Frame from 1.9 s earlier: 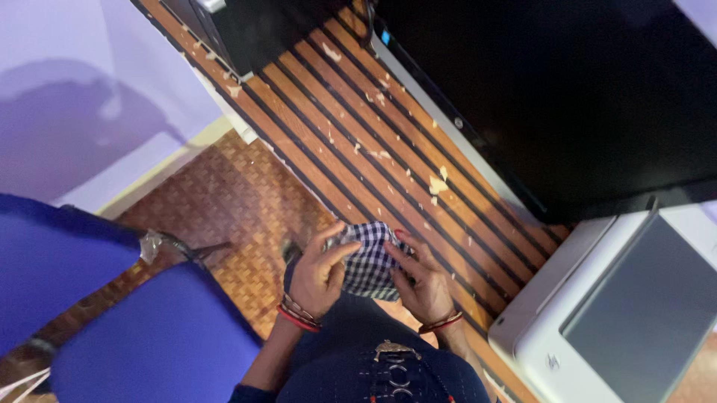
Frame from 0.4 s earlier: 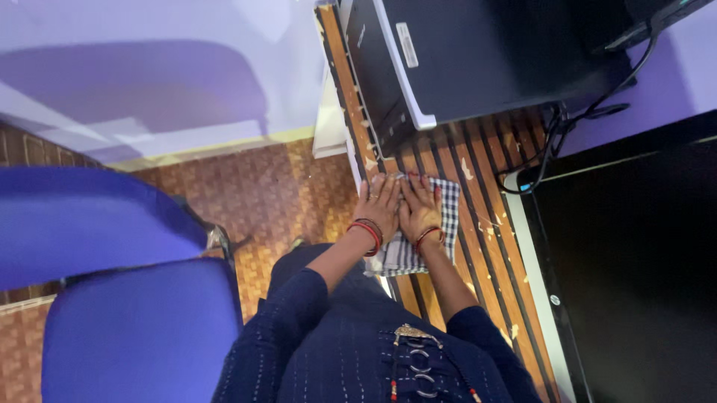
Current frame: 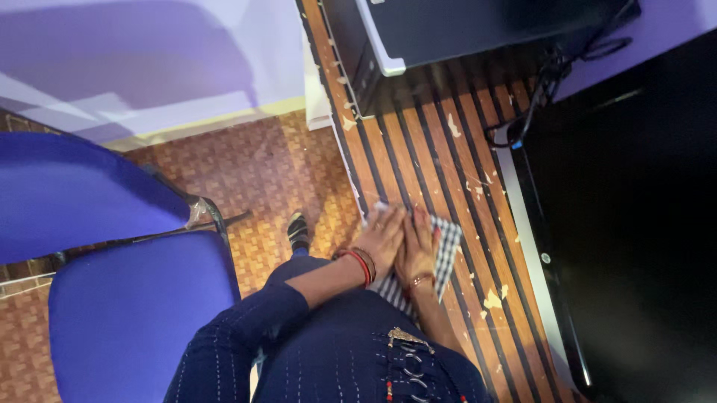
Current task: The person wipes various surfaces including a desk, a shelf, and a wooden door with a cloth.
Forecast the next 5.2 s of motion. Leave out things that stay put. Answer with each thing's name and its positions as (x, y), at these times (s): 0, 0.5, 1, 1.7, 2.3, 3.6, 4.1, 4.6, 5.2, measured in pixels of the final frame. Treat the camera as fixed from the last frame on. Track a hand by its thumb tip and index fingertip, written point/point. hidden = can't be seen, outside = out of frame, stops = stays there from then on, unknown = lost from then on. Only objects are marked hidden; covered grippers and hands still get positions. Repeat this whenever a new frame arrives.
black and white checkered cloth: (412, 254) (409, 224) (401, 201) (416, 274) (399, 227) (401, 250) (402, 290) (429, 396) outside
left hand: (398, 245)/(403, 220) (397, 213)/(405, 184) (389, 188)/(392, 157) (394, 275)/(408, 238) (380, 225)/(382, 191) (364, 246)/(408, 218) (371, 280)/(419, 263) (403, 382)/(452, 374) outside
right hand: (404, 240)/(408, 215) (403, 206)/(413, 178) (399, 180)/(406, 156) (401, 271)/(417, 243) (387, 221)/(392, 191) (374, 245)/(414, 229) (383, 286)/(423, 280) (420, 392)/(453, 396) outside

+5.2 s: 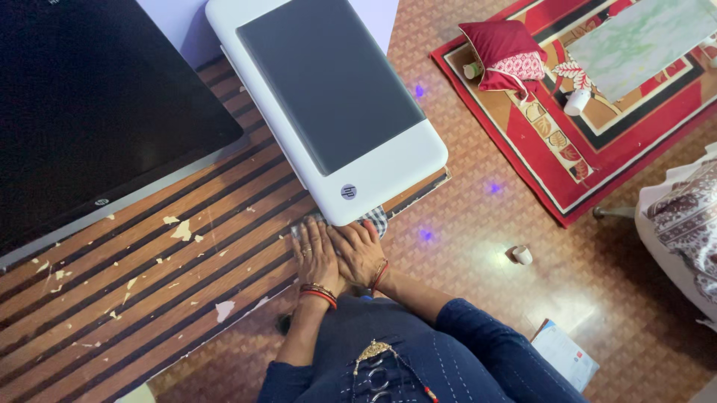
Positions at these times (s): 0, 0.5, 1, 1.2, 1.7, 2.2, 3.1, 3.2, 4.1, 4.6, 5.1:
black and white checkered cloth: (345, 234) (370, 222) (336, 244) (299, 264) (286, 235) (290, 254) (280, 263) (278, 265) (279, 257) (275, 255) (264, 270)
left hand: (335, 252)/(319, 220) (369, 256)/(344, 218) (342, 284)/(313, 238) (309, 308)/(267, 259) (299, 253)/(252, 198) (301, 289)/(263, 231) (286, 318)/(255, 251) (286, 320)/(255, 258) (274, 295)/(256, 243) (275, 289)/(247, 244) (258, 285)/(232, 263)
right hand: (335, 257)/(330, 228) (368, 249)/(362, 225) (341, 265)/(331, 242) (298, 286)/(281, 260) (277, 232)/(265, 202) (278, 268)/(273, 230) (266, 293)/(263, 251) (269, 303)/(263, 256) (277, 294)/(265, 241) (277, 295)/(259, 241) (267, 294)/(236, 263)

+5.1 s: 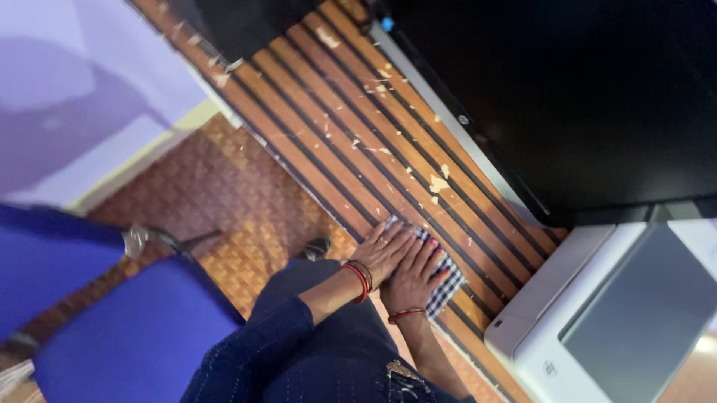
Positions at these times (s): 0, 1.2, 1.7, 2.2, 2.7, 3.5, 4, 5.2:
black and white checkered cloth: (417, 266) (294, 130) (285, 133) (287, 130) (338, 155) (317, 119) (324, 120) (181, 40)
left hand: (396, 259)/(417, 234) (274, 118)/(276, 92) (270, 142)/(272, 110) (274, 133)/(273, 111) (346, 202)/(333, 136) (336, 121)/(307, 81) (338, 123)/(312, 86) (192, 51)/(160, 9)
right hand: (390, 271)/(421, 241) (263, 145)/(276, 88) (265, 134)/(275, 87) (271, 134)/(275, 86) (334, 168)/(342, 115) (309, 119)/(312, 73) (315, 127)/(323, 79) (167, 54)/(169, 7)

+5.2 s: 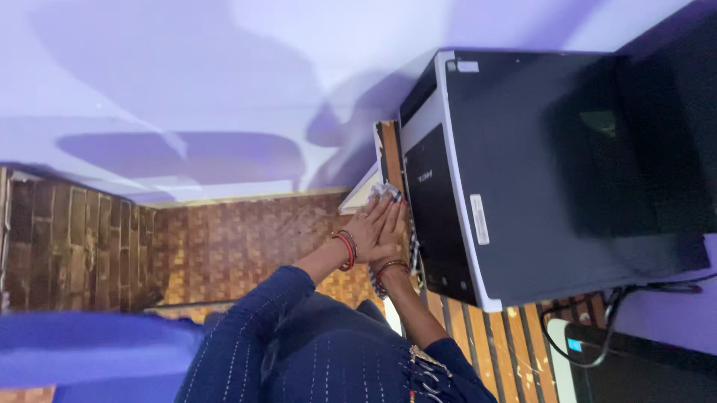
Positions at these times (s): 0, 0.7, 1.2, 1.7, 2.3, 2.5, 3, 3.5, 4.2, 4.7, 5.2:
black and white checkered cloth: (390, 229) (384, 157) (380, 188) (398, 288) outside outside (457, 398) (462, 363) outside outside outside
left hand: (395, 248)/(392, 202) (391, 157)/(388, 126) (393, 205)/(384, 167) (408, 310)/(399, 258) outside outside outside/(491, 384) (469, 388)/(493, 347) outside outside outside
right hand: (370, 225)/(398, 201) (365, 155)/(382, 126) (370, 192)/(389, 167) (384, 288)/(402, 262) outside outside (447, 393)/(496, 395) (448, 355)/(493, 356) outside outside outside

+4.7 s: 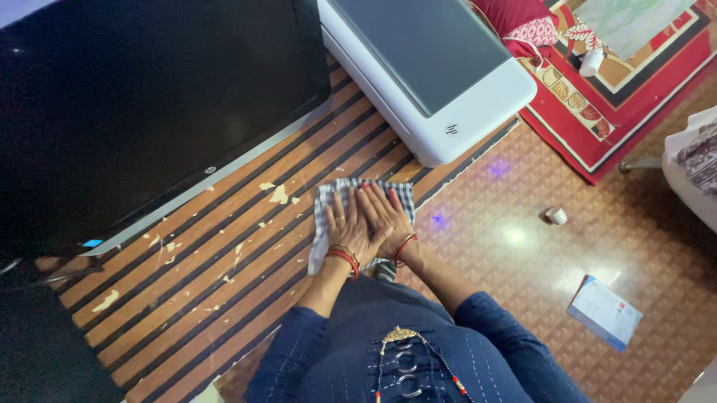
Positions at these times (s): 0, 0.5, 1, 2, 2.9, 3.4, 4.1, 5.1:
black and white checkered cloth: (362, 221) (382, 209) (374, 207) (314, 244) (184, 345) (256, 288) (382, 198) (207, 355)
left hand: (391, 228)/(357, 192) (412, 209)/(378, 177) (398, 195)/(360, 170) (335, 234)/(293, 217) (183, 330)/(141, 339) (263, 263)/(217, 267) (418, 196)/(372, 173) (207, 343)/(168, 357)
right hand: (360, 235)/(361, 189) (382, 216)/(385, 175) (373, 217)/(365, 170) (314, 254)/(294, 212) (182, 357)/(134, 338) (259, 289)/(220, 262) (388, 209)/(374, 168) (219, 375)/(159, 363)

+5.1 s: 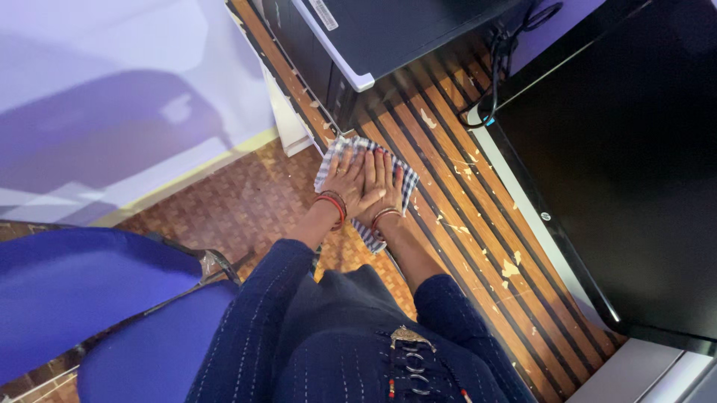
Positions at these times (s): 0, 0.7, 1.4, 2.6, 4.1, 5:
black and white checkered cloth: (367, 189) (446, 285) (470, 326) (394, 208) (498, 399) outside
left hand: (382, 191)/(367, 155) (474, 312)/(474, 262) (486, 362)/(493, 310) (414, 221)/(409, 178) outside/(511, 399) outside
right hand: (349, 198)/(372, 152) (435, 291)/(473, 264) (455, 332)/(498, 312) (385, 211)/(415, 180) outside outside

